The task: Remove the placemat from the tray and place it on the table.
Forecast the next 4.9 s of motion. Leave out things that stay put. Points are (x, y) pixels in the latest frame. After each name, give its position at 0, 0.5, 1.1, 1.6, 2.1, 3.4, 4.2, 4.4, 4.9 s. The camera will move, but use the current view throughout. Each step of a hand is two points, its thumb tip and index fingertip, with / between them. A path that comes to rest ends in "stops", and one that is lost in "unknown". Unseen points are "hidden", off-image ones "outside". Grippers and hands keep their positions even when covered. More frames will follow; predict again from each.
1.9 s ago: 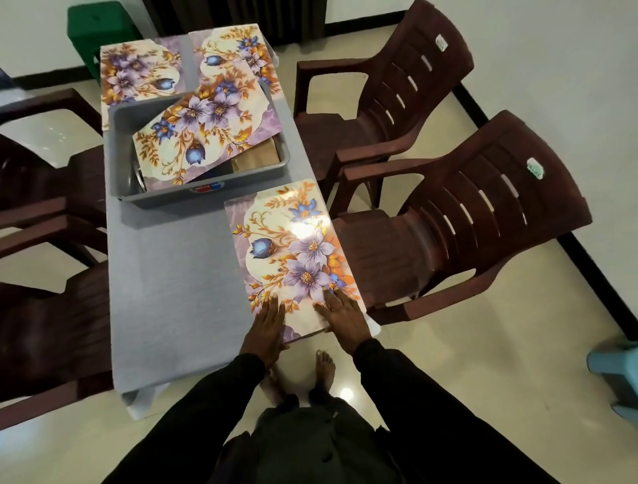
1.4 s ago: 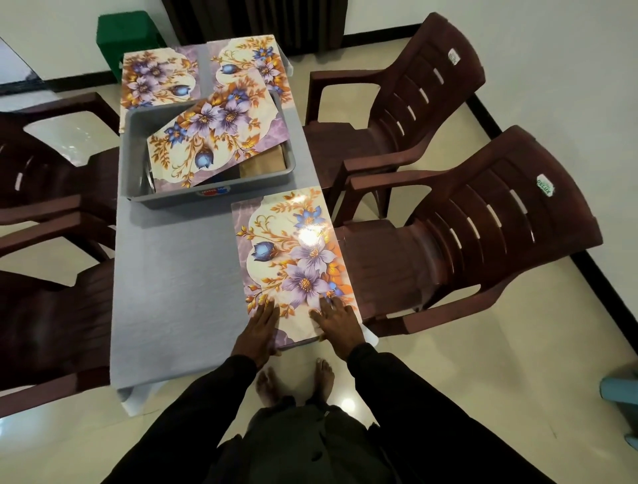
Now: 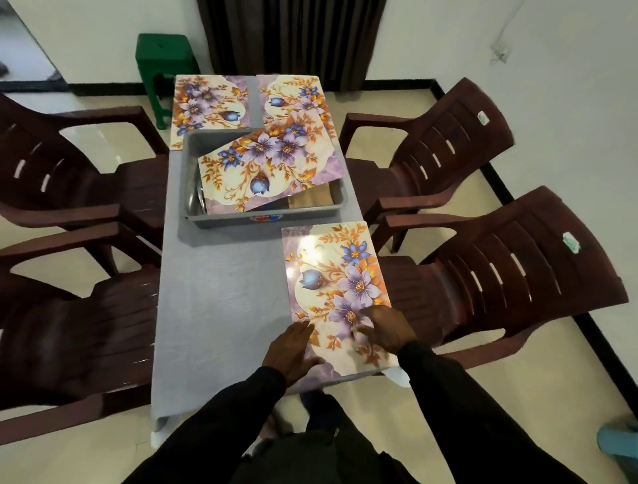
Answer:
floral placemat: (269, 165) (269, 165) (272, 163) (292, 145) (277, 238) (231, 315) (228, 312) (224, 313) (223, 313)
left hand: (327, 359)/(312, 324) (248, 224)/(245, 226) (226, 199)/(227, 197) (202, 186)/(205, 196) (204, 274)/(199, 275) (172, 385)/(151, 370) (198, 429)/(192, 368) (188, 439)/(189, 377) (183, 432)/(188, 375)
right hand: (356, 326)/(359, 317) (333, 192)/(333, 200) (327, 155)/(331, 155) (351, 136)/(350, 132) (347, 231)/(345, 230) (234, 339)/(260, 300) (235, 408)/(232, 364) (237, 409)/(228, 362) (237, 401)/(231, 359)

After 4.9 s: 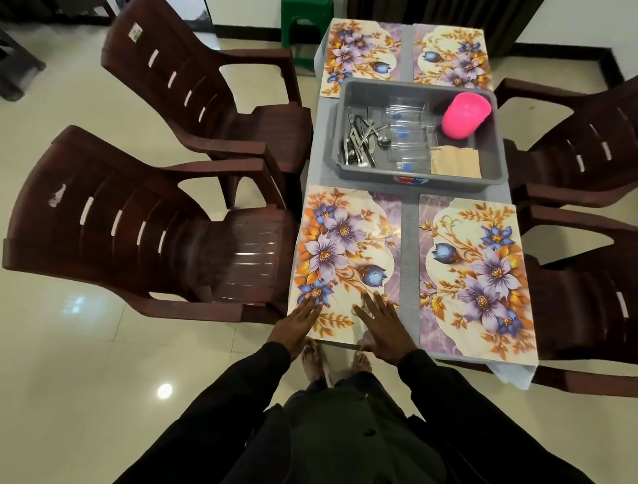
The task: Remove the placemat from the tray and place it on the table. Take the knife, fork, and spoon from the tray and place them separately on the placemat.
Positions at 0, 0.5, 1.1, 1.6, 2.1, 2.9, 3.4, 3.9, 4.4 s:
left hand: (307, 354)/(318, 308) (304, 356)/(320, 310) (301, 360)/(316, 313) (324, 313)/(323, 303) (335, 252)/(335, 253) (347, 220)/(346, 219) (357, 203)/(361, 198) (337, 175)/(342, 171) (337, 149)/(341, 144)
right hand: (357, 345)/(356, 306) (358, 341)/(357, 304) (361, 343)/(357, 304) (369, 311)/(369, 296) (390, 268)/(384, 265) (393, 231)/(384, 227) (404, 222)/(395, 218) (399, 187)/(392, 188) (380, 146)/(378, 147)

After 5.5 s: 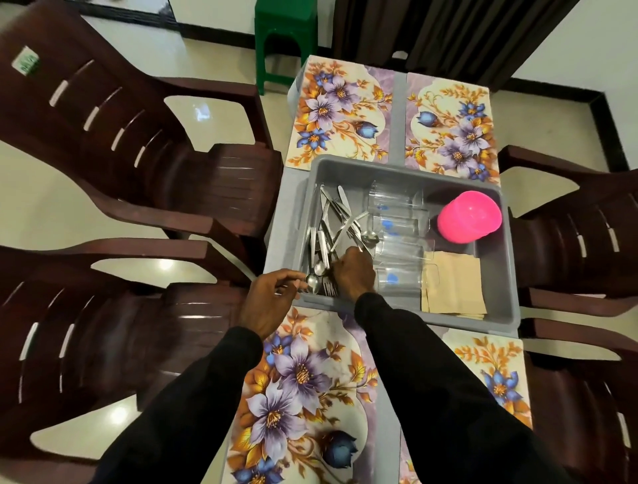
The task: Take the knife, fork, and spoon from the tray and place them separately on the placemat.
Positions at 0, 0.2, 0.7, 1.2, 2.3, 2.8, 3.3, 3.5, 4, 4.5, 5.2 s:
bunch of steel table knives: (343, 232) (341, 246) (339, 232) (300, 259) (295, 268) (298, 269) (325, 272) (328, 258) (295, 276) stops
left hand: (297, 283)/(306, 278) (301, 274)/(309, 267) (331, 254)/(337, 255) (304, 251)/(307, 250) (298, 262)/(302, 257) (300, 262)/(304, 258) (330, 261)/(331, 260) (328, 250)/(333, 251) (297, 254)/(301, 252) (297, 260)/(298, 253) (296, 263)/(296, 256)
right hand: (337, 261)/(341, 265) (356, 255)/(355, 259) (349, 210)/(354, 210) (344, 208)/(348, 204) (344, 231)/(341, 223) (350, 224)/(348, 227) (357, 237)/(368, 236) (347, 257)/(353, 261) (341, 239)/(335, 222) (351, 235)/(350, 217) (348, 221)/(335, 217)

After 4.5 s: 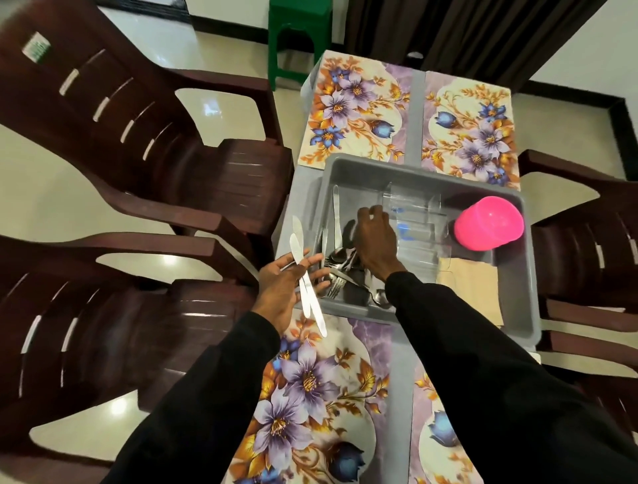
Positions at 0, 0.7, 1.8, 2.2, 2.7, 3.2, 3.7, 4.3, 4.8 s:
bunch of steel table knives: (305, 277) (303, 280) (313, 301) (302, 315) (298, 319) (297, 321) (295, 324) (300, 326) (307, 335)
steel fork: hidden hidden (377, 241) (353, 257) (357, 227) (351, 227) (348, 220) (360, 213) (360, 213)
left hand: (309, 263)/(310, 256) (308, 266)/(308, 259) (313, 288)/(320, 284) (303, 301)/(308, 299) (297, 303)/(304, 301) (297, 306)/(303, 303) (295, 308)/(303, 305) (299, 312)/(307, 304) (316, 330)/(317, 314)
right hand: (364, 238)/(364, 219) (361, 224)/(348, 219) (367, 274)/(361, 268) (363, 250)/(349, 245) (392, 205)/(386, 211) (380, 207)/(374, 214) (365, 219)/(355, 215) (363, 259)/(355, 250) (387, 247)/(374, 244)

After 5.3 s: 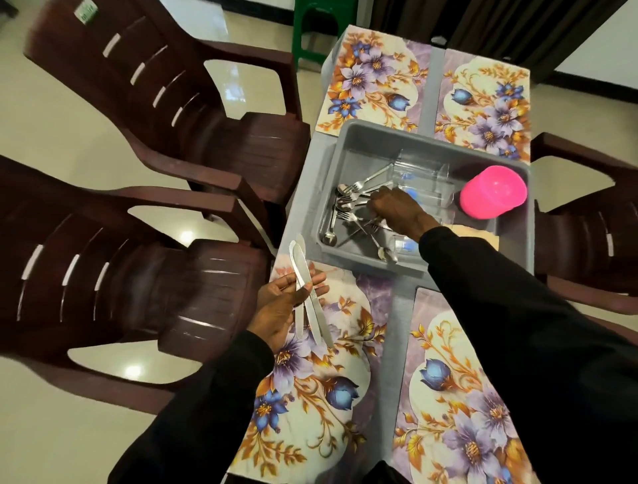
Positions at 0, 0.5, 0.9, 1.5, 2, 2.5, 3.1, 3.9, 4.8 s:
bunch of steel table knives: (306, 292) (298, 316) (296, 321) (310, 382) (326, 451) (370, 479) outside outside outside
steel table knife: (361, 229) (401, 207) (430, 261) (461, 468) outside outside outside (507, 415) (476, 380)
left hand: (310, 288)/(314, 276) (303, 310)/(306, 298) (300, 319)/(304, 308) (315, 376)/(326, 368) (334, 447)/(345, 437) outside/(378, 461) outside outside/(412, 480) outside
right hand: (388, 212)/(380, 214) (395, 218)/(394, 219) (396, 257)/(393, 246) (430, 428)/(425, 425) outside outside outside (506, 410)/(505, 411) (484, 374)/(483, 379)

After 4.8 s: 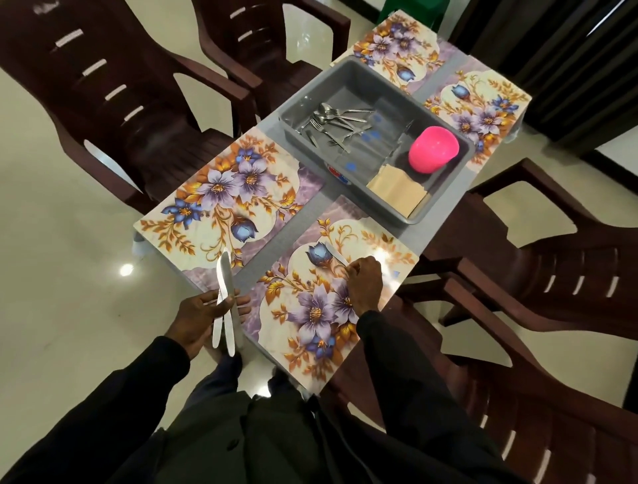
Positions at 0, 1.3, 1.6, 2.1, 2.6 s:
bunch of steel table knives: (226, 303) (168, 284) (111, 254) (28, 195) (92, 133)
steel table knife: hidden (179, 285) (125, 249) (98, 192) (180, 186)
left hand: (230, 300)/(237, 293) (173, 283)/(182, 279) (121, 255)/(127, 250) (31, 196)/(50, 195) (92, 133)/(109, 141)
right hand: (354, 267)/(352, 271) (190, 262)/(186, 266) (116, 238)/(120, 247) (102, 182)/(97, 189) (182, 191)/(179, 190)

